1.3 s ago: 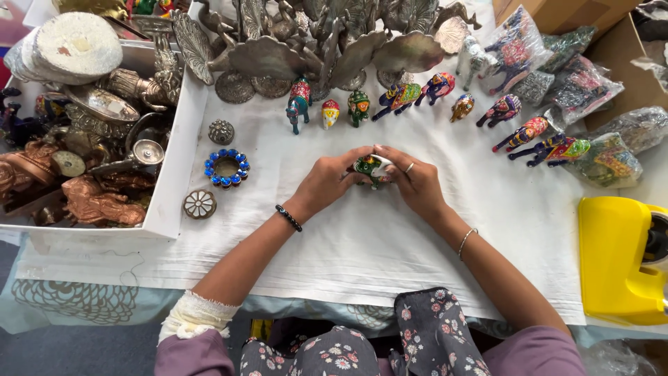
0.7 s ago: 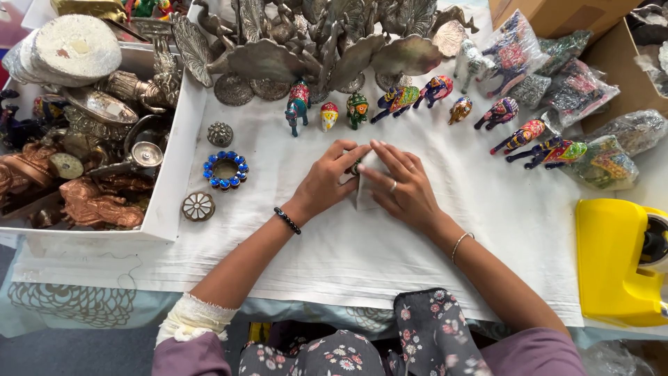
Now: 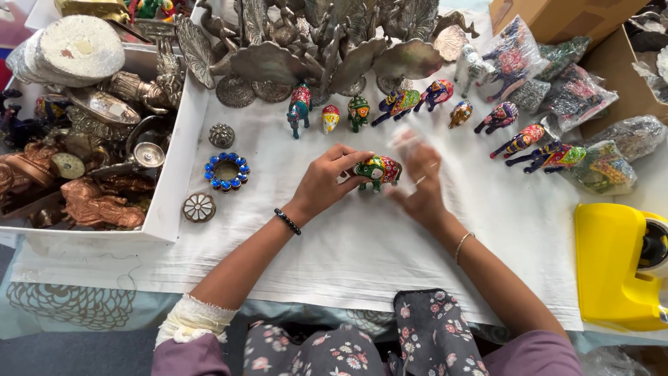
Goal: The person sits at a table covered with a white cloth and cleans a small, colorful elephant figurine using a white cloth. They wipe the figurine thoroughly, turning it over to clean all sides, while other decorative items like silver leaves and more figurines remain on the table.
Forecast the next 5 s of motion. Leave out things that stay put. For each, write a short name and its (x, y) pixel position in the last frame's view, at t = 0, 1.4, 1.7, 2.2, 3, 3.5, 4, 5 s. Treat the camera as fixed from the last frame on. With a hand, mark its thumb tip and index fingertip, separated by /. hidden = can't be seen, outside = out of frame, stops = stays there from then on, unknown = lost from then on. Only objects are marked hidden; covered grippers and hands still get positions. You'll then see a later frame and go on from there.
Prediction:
small white cleaning cloth: (405, 157) (392, 171) (394, 171) (394, 173) (390, 172) (391, 172) (385, 174) (376, 171)
right hand: (395, 178)/(417, 141) (382, 197)/(371, 195) (386, 193)/(373, 192) (382, 193)/(373, 197) (377, 206)/(368, 199) (381, 197)/(366, 200) (381, 187)/(381, 164) (376, 196)/(370, 160)

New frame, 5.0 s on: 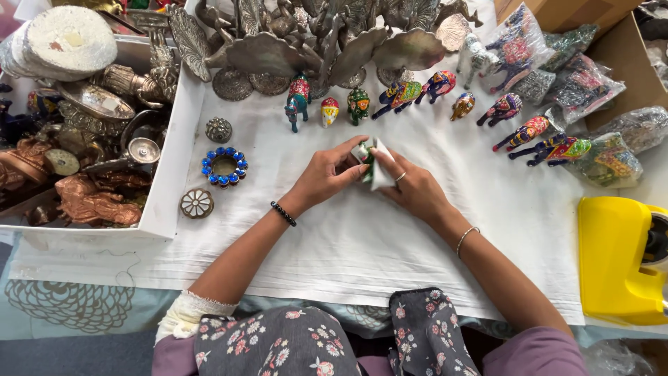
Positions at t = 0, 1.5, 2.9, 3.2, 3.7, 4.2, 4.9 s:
small green painted elephant figurine: (368, 164) (386, 184) (380, 172) (387, 178) (360, 176) (366, 176) (367, 177)
small white cleaning cloth: (378, 166) (406, 166) (401, 158) (402, 163) (371, 179) (381, 174) (378, 177)
left hand: (363, 169)/(366, 137) (370, 182)/(370, 173) (369, 171)/(368, 145) (375, 198)/(383, 158) (363, 182)/(360, 165) (372, 188)/(364, 165) (371, 188)/(359, 171)
right hand: (377, 191)/(372, 154) (383, 170)/(415, 147) (392, 164)/(389, 133) (398, 169)/(391, 142) (383, 199)/(359, 156) (387, 190)/(372, 147) (380, 193)/(366, 153)

